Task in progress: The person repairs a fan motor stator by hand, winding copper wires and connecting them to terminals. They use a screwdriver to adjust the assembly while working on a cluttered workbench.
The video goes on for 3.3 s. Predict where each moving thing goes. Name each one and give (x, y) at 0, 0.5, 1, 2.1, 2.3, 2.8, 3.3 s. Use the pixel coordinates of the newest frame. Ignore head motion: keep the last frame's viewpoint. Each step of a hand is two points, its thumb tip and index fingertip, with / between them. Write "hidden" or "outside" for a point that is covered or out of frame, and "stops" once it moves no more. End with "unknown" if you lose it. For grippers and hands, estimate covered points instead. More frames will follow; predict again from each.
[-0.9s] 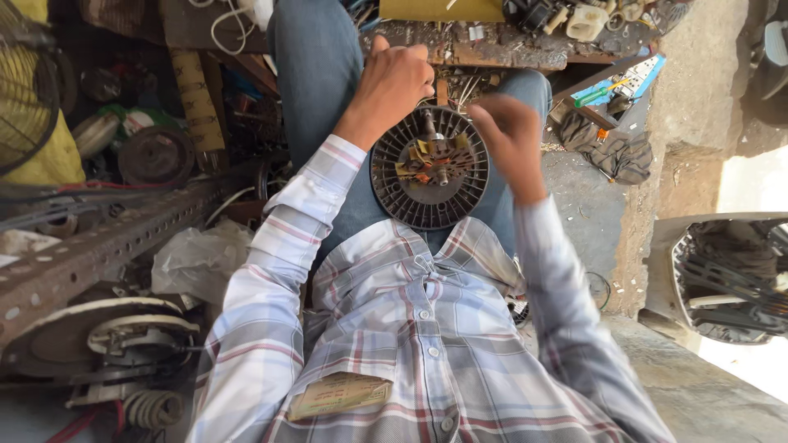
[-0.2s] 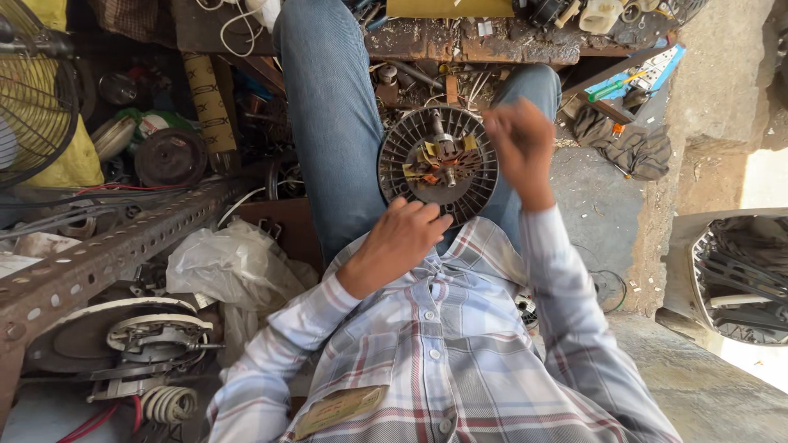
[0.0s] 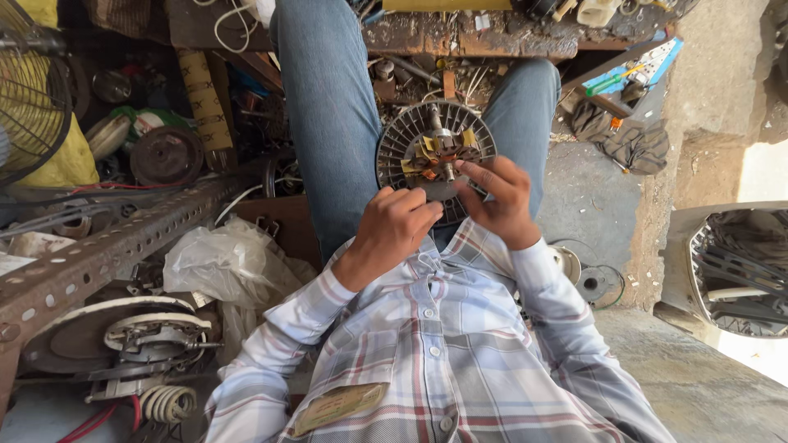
left hand: (435, 215)/(437, 211) (456, 202)/(450, 196) (464, 211)/(464, 172) (424, 155)/(405, 153) (439, 120)/(422, 112) (436, 88)/(420, 92) (436, 95)/(422, 99)
right hand: (458, 182)/(460, 165) (475, 163)/(464, 156) (474, 120)/(473, 118) (444, 206)/(446, 175) (445, 203)/(450, 171) (441, 123)/(438, 129) (450, 106)/(438, 121)

